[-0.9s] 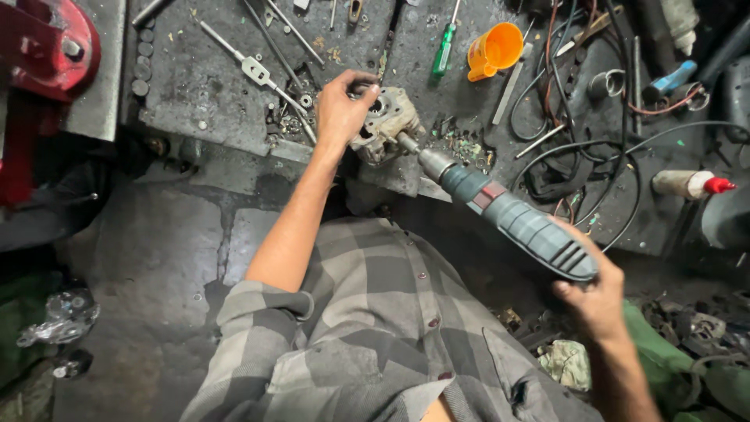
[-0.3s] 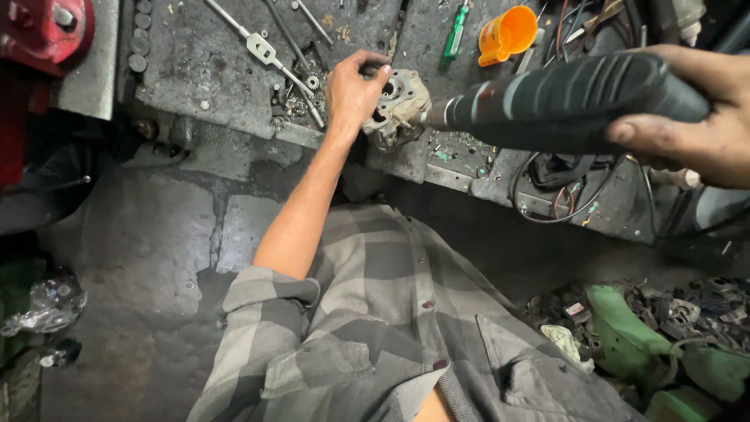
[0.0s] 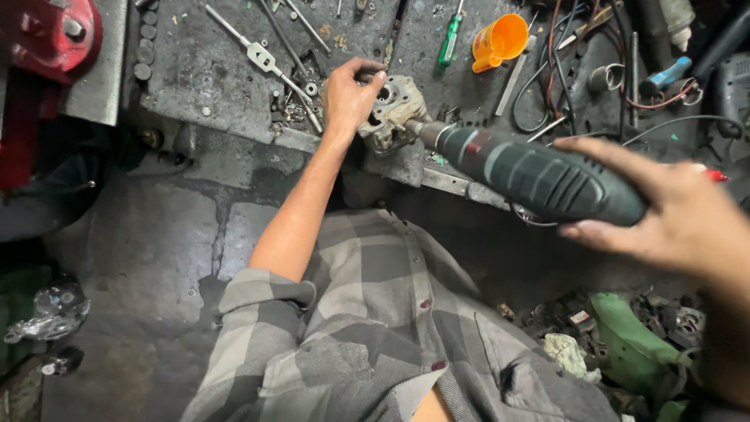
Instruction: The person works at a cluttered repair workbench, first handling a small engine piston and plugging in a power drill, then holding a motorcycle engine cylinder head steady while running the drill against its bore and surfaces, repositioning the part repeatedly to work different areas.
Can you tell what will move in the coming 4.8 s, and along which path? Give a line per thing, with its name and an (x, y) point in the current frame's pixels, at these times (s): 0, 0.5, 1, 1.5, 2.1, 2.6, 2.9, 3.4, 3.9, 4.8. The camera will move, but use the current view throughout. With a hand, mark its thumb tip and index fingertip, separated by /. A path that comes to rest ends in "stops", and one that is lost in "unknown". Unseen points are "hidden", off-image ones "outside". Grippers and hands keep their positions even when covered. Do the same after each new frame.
grey-green power drill: (533, 176) (537, 245) (494, 224) (473, 220) (495, 244) (503, 209) (515, 192) (544, 143) (481, 224) (493, 213)
right hand: (570, 233)/(565, 148) (591, 310)/(567, 272) (529, 289)/(526, 233) (487, 279)/(509, 227) (535, 308)/(527, 262) (538, 266)/(540, 218) (563, 249)/(567, 191) (618, 170)/(603, 162) (510, 278)/(501, 232) (516, 271)/(526, 201)

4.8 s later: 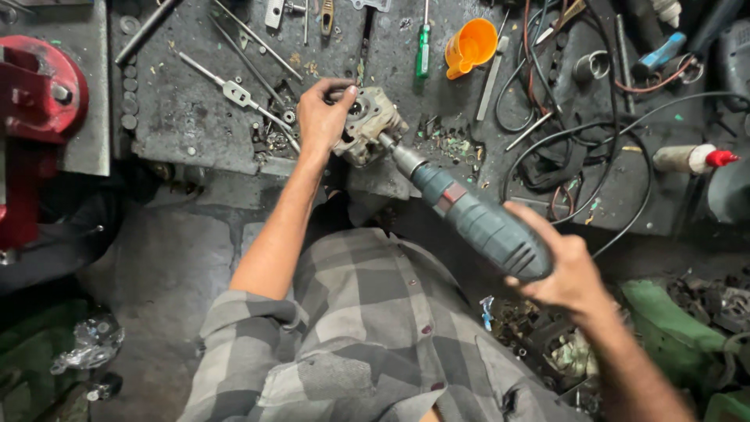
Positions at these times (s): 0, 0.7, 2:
grey-green power drill: (478, 220) (494, 132) (493, 251)
right hand: (508, 279)/(510, 206) (529, 179)/(527, 98) (527, 313)/(507, 274)

